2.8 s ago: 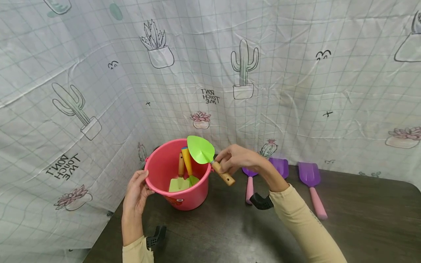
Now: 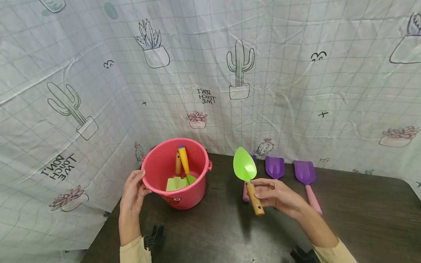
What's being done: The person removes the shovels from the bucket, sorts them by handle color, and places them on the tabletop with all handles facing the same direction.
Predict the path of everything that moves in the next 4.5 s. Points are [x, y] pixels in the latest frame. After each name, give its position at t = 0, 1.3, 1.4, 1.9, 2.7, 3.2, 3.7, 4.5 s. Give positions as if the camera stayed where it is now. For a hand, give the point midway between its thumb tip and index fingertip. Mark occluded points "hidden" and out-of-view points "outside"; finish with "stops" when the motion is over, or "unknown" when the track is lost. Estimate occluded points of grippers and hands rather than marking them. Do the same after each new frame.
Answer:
green trowel with wooden handle: [248, 178] [250, 210] [250, 212] [253, 224] [256, 233] stops
right hand: [257, 188] [259, 220] [260, 221] [261, 233] [265, 248] stops

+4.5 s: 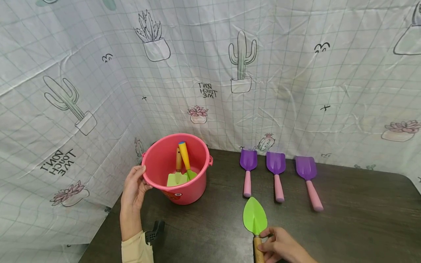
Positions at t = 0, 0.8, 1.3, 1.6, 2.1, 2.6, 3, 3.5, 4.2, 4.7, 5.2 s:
right hand: [266, 241] [264, 238] [268, 228] [268, 221] [268, 215] [269, 194] [266, 183] [256, 169] [234, 156] [213, 155] [198, 154]

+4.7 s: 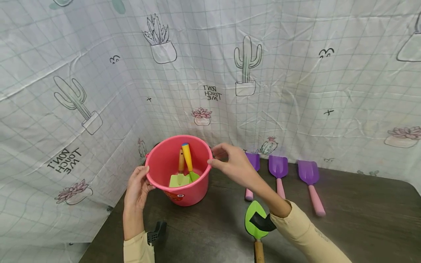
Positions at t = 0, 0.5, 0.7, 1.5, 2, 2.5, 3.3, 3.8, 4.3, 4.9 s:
right hand: [217, 157] [202, 155] [199, 152] [194, 151] [193, 153] [194, 153] [191, 155] [192, 158] [191, 158] [194, 153]

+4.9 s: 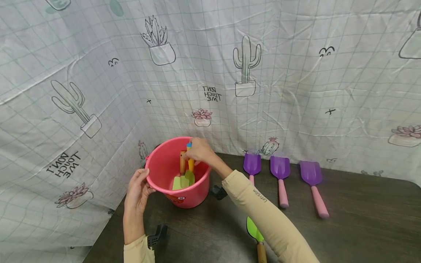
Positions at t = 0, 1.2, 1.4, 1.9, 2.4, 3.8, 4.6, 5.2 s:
green trowel with yellow handle: [191, 167] [200, 158] [199, 158] [202, 156] [201, 146] [225, 142] [243, 144] [251, 148]
right hand: [195, 155] [209, 143] [210, 140] [219, 137] [226, 133] [237, 150] [254, 151] [261, 156]

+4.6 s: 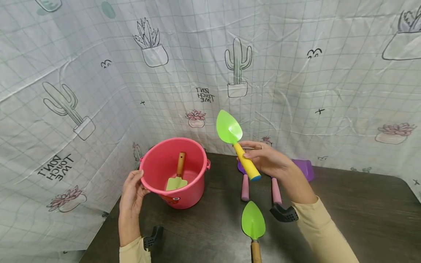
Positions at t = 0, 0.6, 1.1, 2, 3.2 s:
green trowel with yellow handle: [236, 144] [243, 148] [251, 159] [263, 177] [279, 210]
right hand: [246, 150] [253, 155] [263, 166] [273, 184] [287, 215]

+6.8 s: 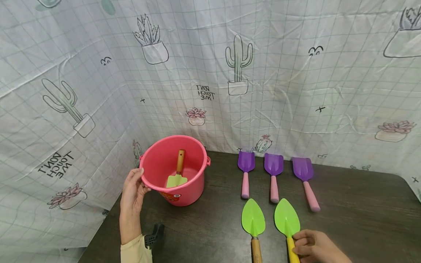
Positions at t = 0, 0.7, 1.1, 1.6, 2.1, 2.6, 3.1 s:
right hand: [299, 243] [299, 232] [297, 226] [294, 223] [289, 216] [286, 211] [277, 206]

